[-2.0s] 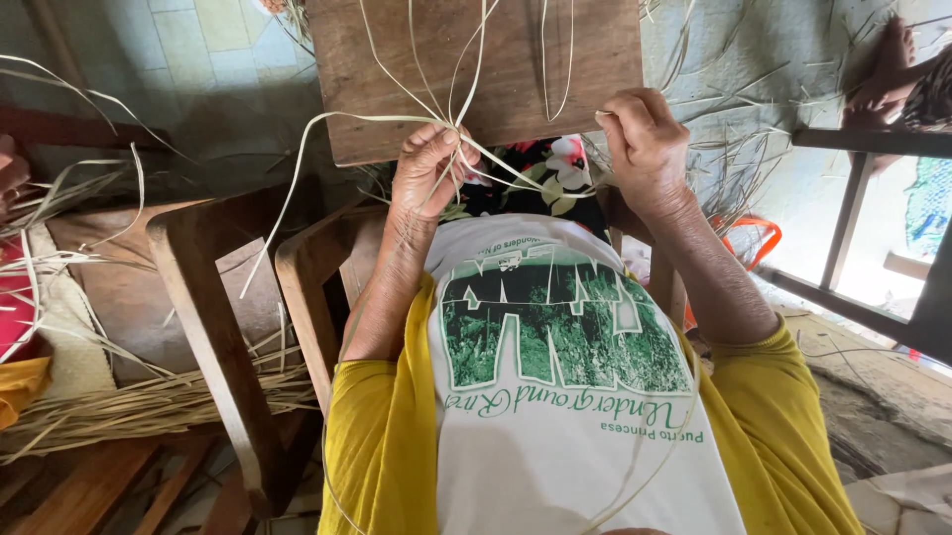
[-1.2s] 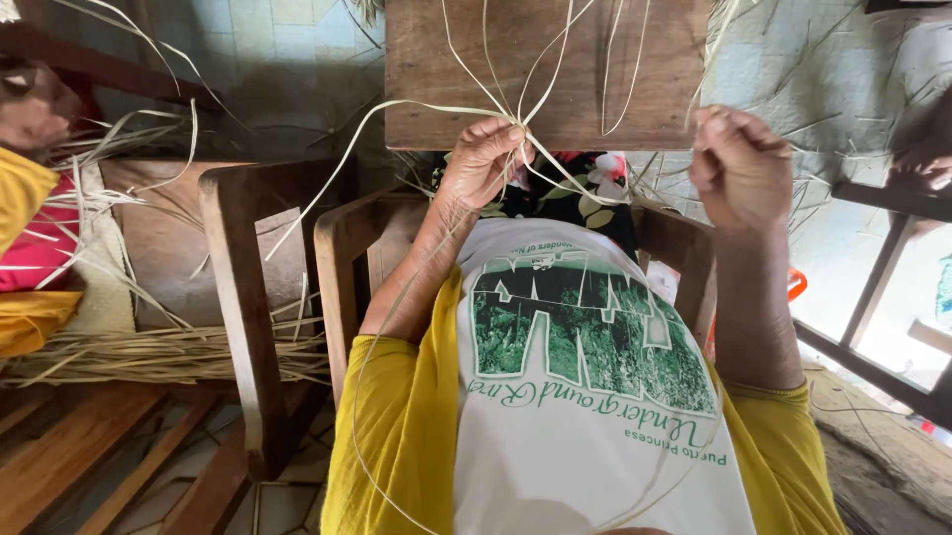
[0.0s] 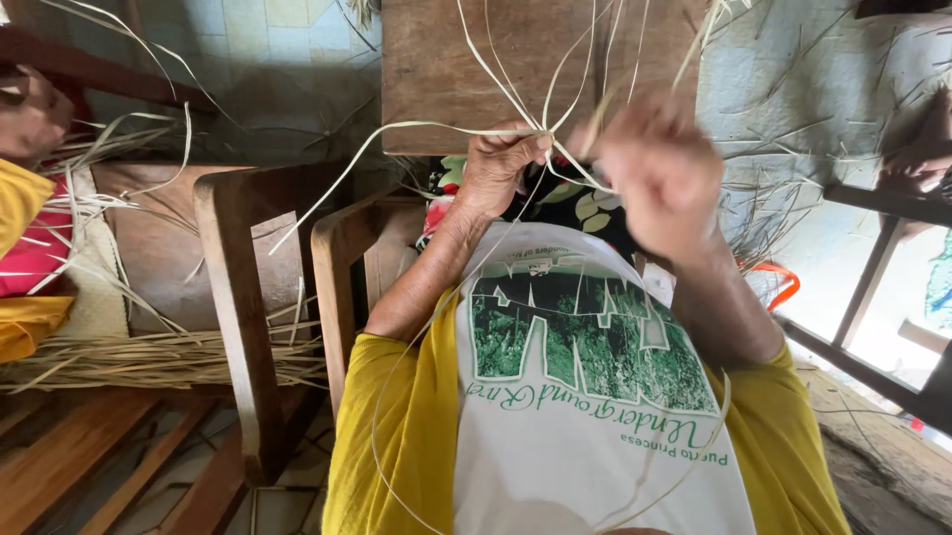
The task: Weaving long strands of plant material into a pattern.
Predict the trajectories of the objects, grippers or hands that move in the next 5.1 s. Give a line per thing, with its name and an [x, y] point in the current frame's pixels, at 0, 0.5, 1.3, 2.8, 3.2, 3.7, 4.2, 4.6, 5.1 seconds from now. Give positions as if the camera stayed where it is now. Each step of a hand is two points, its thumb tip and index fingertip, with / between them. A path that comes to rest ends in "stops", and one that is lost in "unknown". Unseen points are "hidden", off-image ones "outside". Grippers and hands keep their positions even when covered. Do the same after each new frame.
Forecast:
right hand: [592, 144]/[572, 142] [570, 141]/[562, 116] [561, 134]/[563, 133] [612, 113]/[608, 112] [558, 182]/[550, 177] [560, 157]/[563, 150] [556, 157]/[551, 160] [591, 122]/[592, 126] [577, 124]/[579, 115]

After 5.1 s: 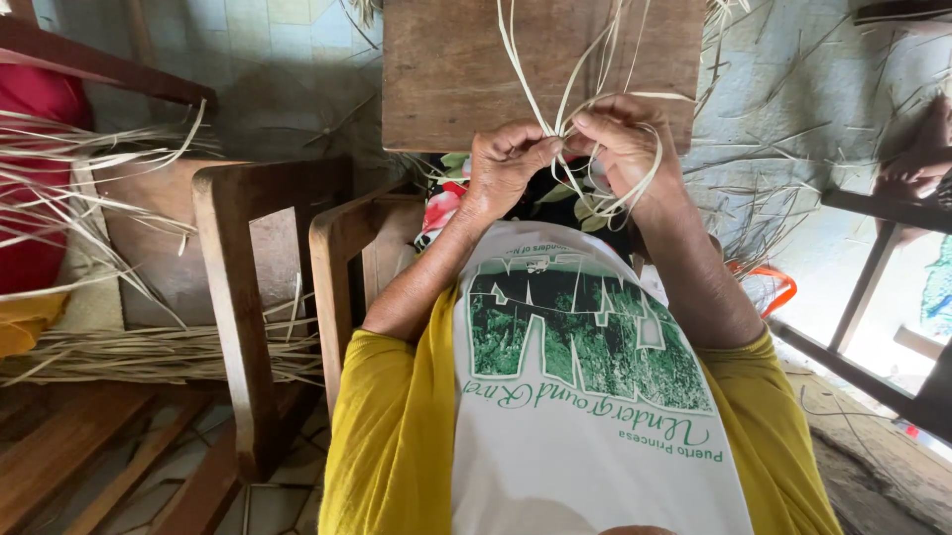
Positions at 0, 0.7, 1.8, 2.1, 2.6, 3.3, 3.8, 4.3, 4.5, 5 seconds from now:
bunch of pale plant strands: [561, 135] [560, 136] [560, 125] [564, 127] [565, 141] [564, 143] [584, 141] [609, 153] [612, 154] [586, 153]
left hand: [559, 143]/[560, 142] [558, 141]/[558, 148] [568, 148]/[558, 156] [566, 143]/[560, 150] [559, 135]/[561, 123] [564, 129]/[560, 124] [561, 136]/[560, 141] [598, 221]/[606, 105] [593, 165]/[601, 118] [419, 138]/[426, 135]
right hand: [575, 122]/[577, 113] [585, 109]/[587, 83] [538, 111]/[547, 100] [538, 118]/[553, 110] [536, 151]/[543, 143] [546, 133]/[550, 133] [605, 99]/[628, 106] [678, 48]/[670, 87] [751, 64]/[728, 92] [842, 55]/[815, 122]

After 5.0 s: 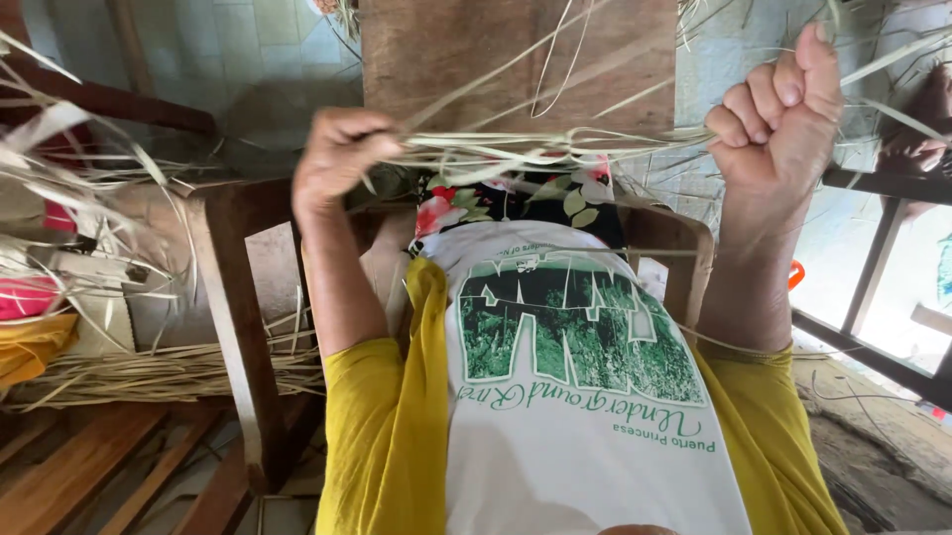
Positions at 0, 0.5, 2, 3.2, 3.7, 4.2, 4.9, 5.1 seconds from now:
bunch of pale plant strands: [565, 147] [556, 159] [540, 169] [543, 187] [553, 182] stops
left hand: [399, 143]/[407, 139] [433, 124]/[431, 99] [535, 190]/[525, 160] [537, 179]/[531, 190] [536, 187]/[554, 165] [551, 179]/[556, 162] [549, 197]/[572, 142] [567, 192]/[575, 154]
right hand: [815, 29]/[794, 99] [760, 34]/[748, 96] [577, 194]/[554, 149] [554, 188]/[561, 206] [582, 177]/[577, 178] [585, 166]/[617, 197] [578, 168]/[613, 199] [575, 162]/[611, 194]

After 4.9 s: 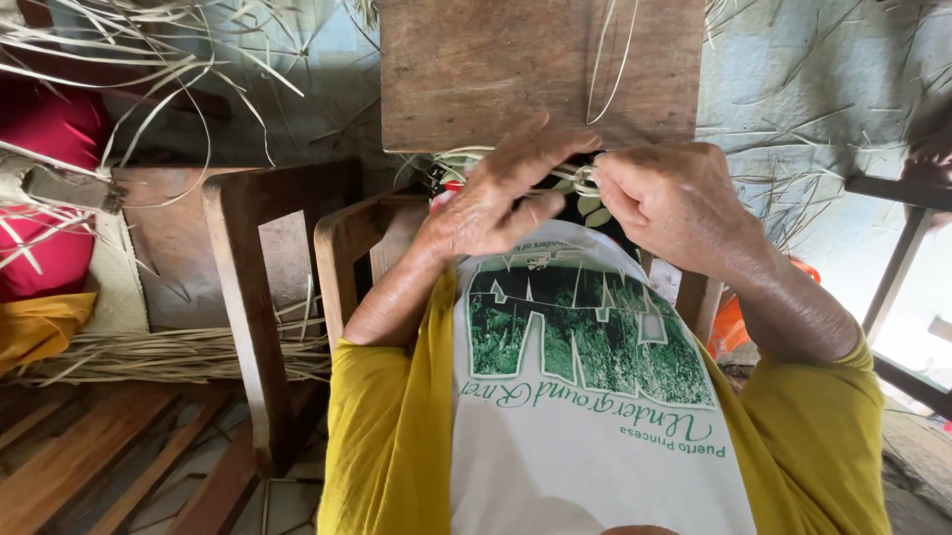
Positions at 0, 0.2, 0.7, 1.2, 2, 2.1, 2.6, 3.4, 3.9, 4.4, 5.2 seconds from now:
bunch of pale plant strands: [582, 178] [577, 174] [574, 173] [575, 177] [569, 167] [570, 166] [577, 157] [574, 158] [570, 164] [583, 172] [576, 168]
left hand: [569, 194]/[595, 138] [586, 190]/[597, 151] [558, 175]/[583, 162] [565, 177]/[582, 169] [573, 175]/[585, 170] [573, 181]/[576, 150] [554, 151]/[554, 155] [559, 169]/[571, 173] [561, 162]/[560, 177] [572, 181]/[581, 160] [580, 180]/[577, 166]
right hand: [599, 165]/[634, 198] [596, 159]/[633, 193] [593, 158]/[631, 190] [593, 169]/[628, 199] [575, 172]/[585, 164] [582, 166]/[586, 167] [583, 153]/[586, 162] [585, 165]/[573, 139] [590, 159]/[574, 164] [591, 152]/[600, 180] [573, 169]/[577, 203]

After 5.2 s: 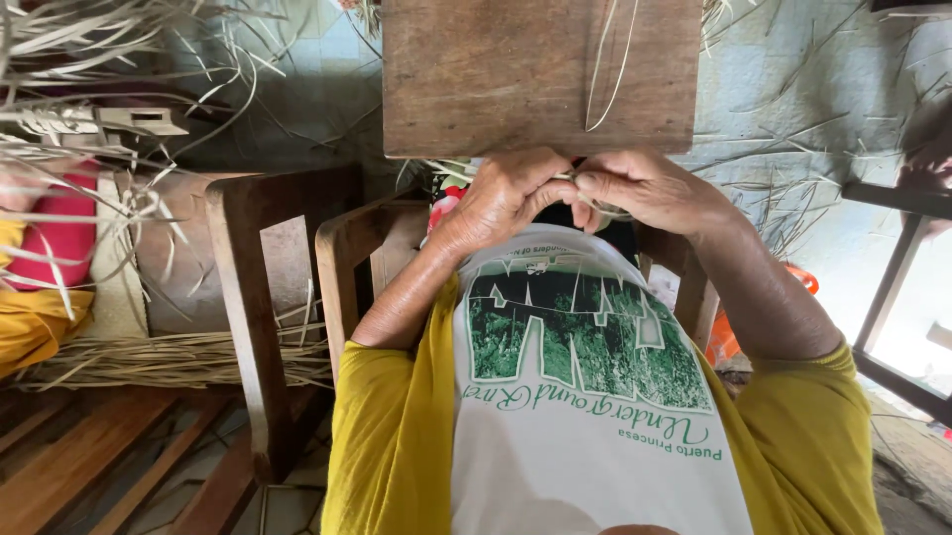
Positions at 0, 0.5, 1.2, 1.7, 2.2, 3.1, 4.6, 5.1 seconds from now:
bunch of pale plant strands: [573, 177] [608, 172] [587, 113] [535, 161] [578, 140] [532, 115] [539, 128] [529, 115]
left hand: [577, 189]/[574, 176] [526, 161]/[531, 152] [562, 155]/[563, 149] [467, 83]/[475, 103] [409, 4]/outside [506, 114]/[520, 120] unknown
right hand: [570, 178]/[574, 211] [619, 177]/[619, 195] [595, 116]/[589, 128] [564, 161]/[561, 173] [581, 148]/[586, 173] [543, 136]/[544, 135] [543, 142]/[547, 160] [544, 136]/[540, 135]

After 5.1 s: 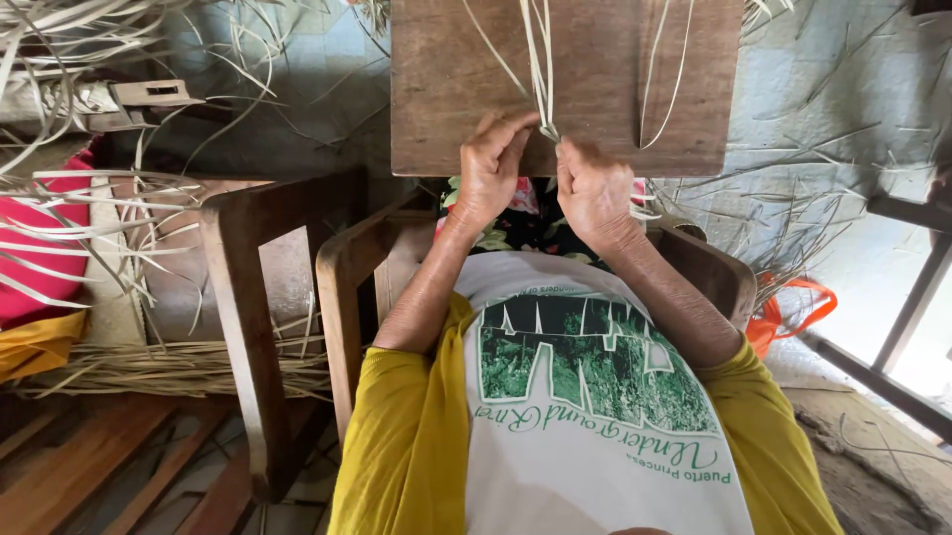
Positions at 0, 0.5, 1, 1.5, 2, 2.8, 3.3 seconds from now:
bunch of pale plant strands: [549, 131] [538, 132] [552, 130] [541, 129] [547, 115] [576, 121] [576, 121]
left hand: [525, 126]/[540, 110] [532, 105]/[522, 117] [534, 125]/[544, 115] [532, 117]/[533, 114] [556, 121]/[538, 111] [522, 112]/[512, 106] [589, 182]/[605, 161]
right hand: [562, 149]/[559, 147] [565, 159]/[563, 169] [553, 146]/[551, 165] [552, 146]/[556, 153] [553, 163]/[558, 168] [639, 147]/[645, 138] [623, 189]/[603, 178]

